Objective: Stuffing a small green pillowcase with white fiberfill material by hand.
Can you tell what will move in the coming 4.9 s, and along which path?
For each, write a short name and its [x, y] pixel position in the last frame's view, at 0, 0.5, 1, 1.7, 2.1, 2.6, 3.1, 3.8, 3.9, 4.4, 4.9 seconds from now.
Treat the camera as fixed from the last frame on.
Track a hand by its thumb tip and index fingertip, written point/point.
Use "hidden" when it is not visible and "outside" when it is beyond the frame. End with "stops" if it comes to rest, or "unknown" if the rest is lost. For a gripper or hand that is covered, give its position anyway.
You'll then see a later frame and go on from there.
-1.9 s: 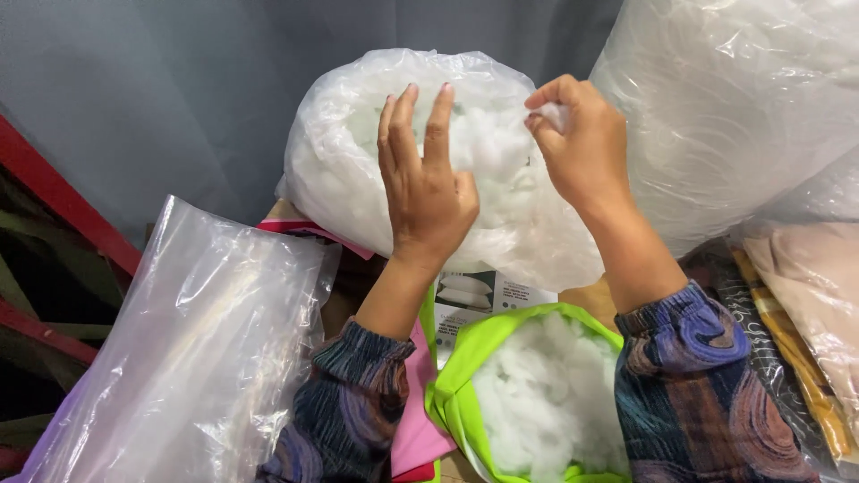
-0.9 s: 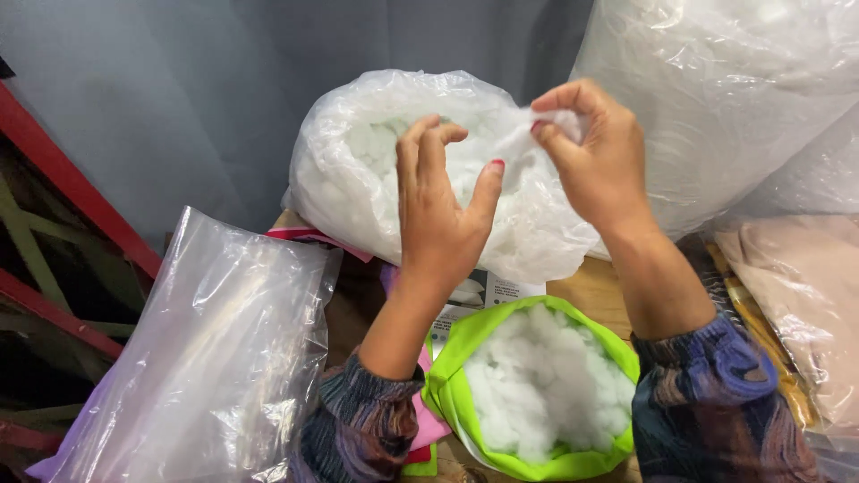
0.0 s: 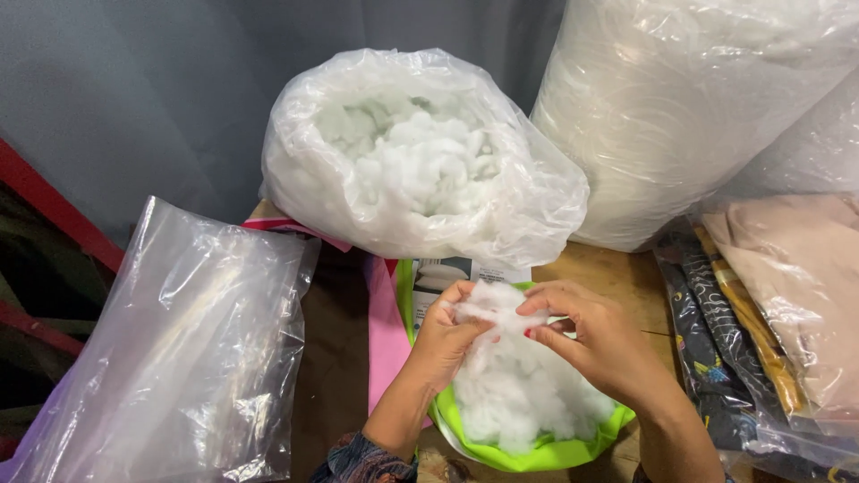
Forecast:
white fiberfill clump: [497, 309] [513, 306] [478, 299] [491, 310] [499, 315] [499, 316] [503, 317] [506, 321] [506, 323] [519, 307] [472, 293]
left hand: [500, 320]/[488, 298] [489, 310]/[471, 296] [465, 302]/[456, 279] [483, 307]/[472, 288] [492, 318]/[484, 306] [487, 316]/[482, 295] [489, 317]/[484, 299] [510, 335]/[495, 289] [508, 328]/[496, 293] [488, 303]/[487, 299] [456, 287]/[453, 276]
right hand: [531, 333]/[522, 314] [581, 309]/[579, 307] [564, 333]/[548, 308] [548, 348]/[539, 325] [596, 305]/[580, 286] [558, 346]/[550, 317] [595, 302]/[581, 292] [533, 338]/[529, 294] [531, 327]/[526, 305] [579, 313]/[574, 301] [681, 274]/[687, 257]

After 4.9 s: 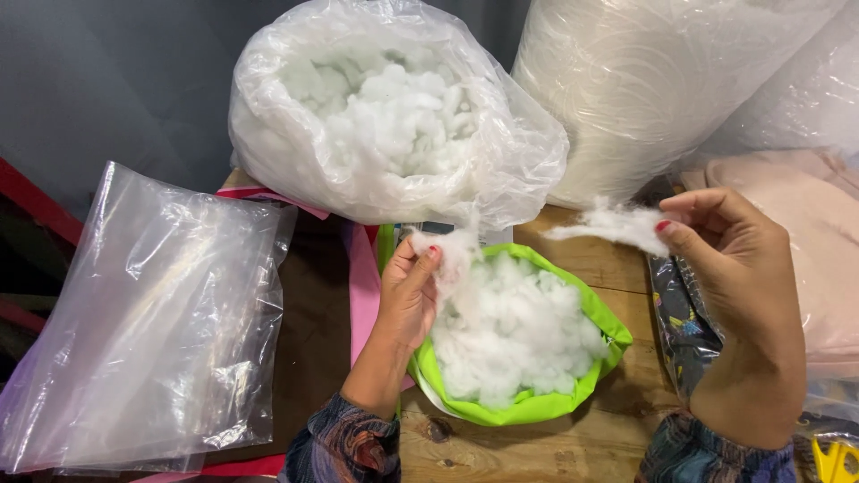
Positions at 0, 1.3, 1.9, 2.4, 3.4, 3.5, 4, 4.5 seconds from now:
white fiberfill clump: [454, 255] [503, 260] [729, 193] [504, 309] hidden hidden hidden hidden
left hand: [438, 250]/[435, 239] [486, 281]/[475, 272] [428, 246]/[420, 249] [494, 324]/[502, 310] [483, 376]/[502, 306] [478, 357]/[487, 304] [484, 336]/[494, 294] [395, 152]/[364, 85]
right hand: [658, 228]/[664, 211] [542, 253]/[535, 231] [766, 200]/[777, 205] [522, 317]/[510, 291] [511, 357]/[487, 290] [504, 357]/[486, 299] [514, 337]/[490, 279] [417, 148]/[415, 83]

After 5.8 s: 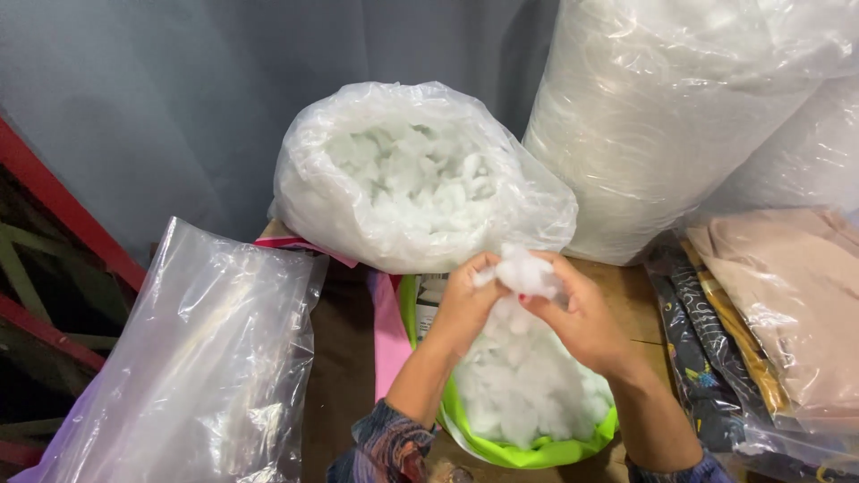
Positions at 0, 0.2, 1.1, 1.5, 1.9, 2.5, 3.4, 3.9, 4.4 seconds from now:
white fiberfill clump: [521, 279] [508, 304] [491, 302] [482, 303] [474, 311] [459, 311] [448, 306] [467, 312] [489, 323]
left hand: [515, 278]/[509, 273] [488, 282]/[504, 286] [509, 304]/[500, 278] [480, 300]/[474, 281] [480, 302]/[475, 283] [440, 346]/[437, 324] [471, 312]/[468, 287] [481, 305]/[479, 279] [491, 306]/[482, 281]
right hand: [521, 296]/[516, 253] [530, 298]/[505, 272] [503, 315]/[503, 303] [566, 313]/[557, 270] [538, 319]/[524, 283] [614, 329]/[601, 305] [539, 294]/[522, 300] [520, 338]/[524, 296] [553, 317]/[533, 288]

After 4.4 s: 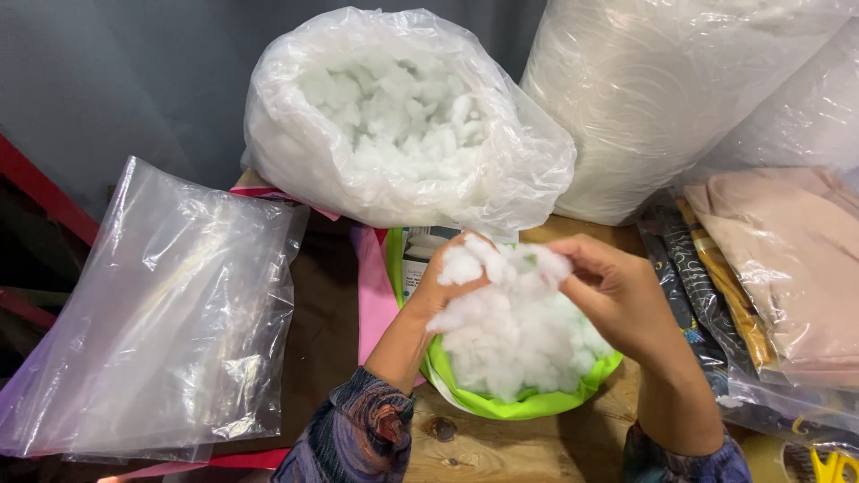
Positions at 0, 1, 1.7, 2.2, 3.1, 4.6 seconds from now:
white fiberfill clump: [486, 284] [454, 272] [484, 290] [455, 276] [468, 314] [451, 298]
left hand: [487, 268]/[478, 242] [474, 256]/[475, 238] [511, 302]/[511, 271] [469, 259]/[469, 227] [496, 302]/[495, 265] [470, 273]/[459, 253]
right hand: [554, 278]/[535, 249] [521, 319]/[521, 314] [509, 303]/[492, 287] [585, 287]/[605, 235] [507, 300]/[492, 263] [533, 321]/[530, 302]

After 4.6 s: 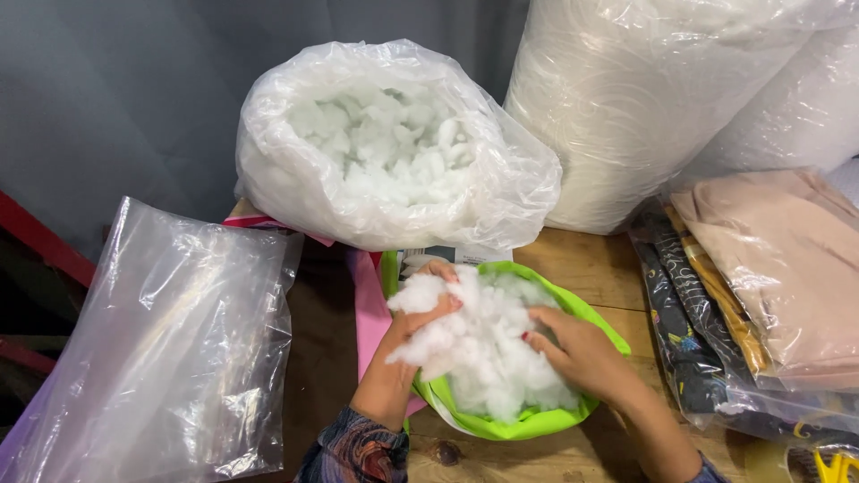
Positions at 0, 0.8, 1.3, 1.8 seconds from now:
white fiberfill clump: [446, 319] [474, 316] [471, 312] [447, 302]
left hand: [463, 293]/[452, 275] [487, 293]/[471, 284] [474, 288]/[457, 278] [458, 285]/[441, 271]
right hand: [529, 337]/[525, 317] [570, 361]/[555, 316] [569, 331]/[573, 324] [550, 334]/[531, 304]

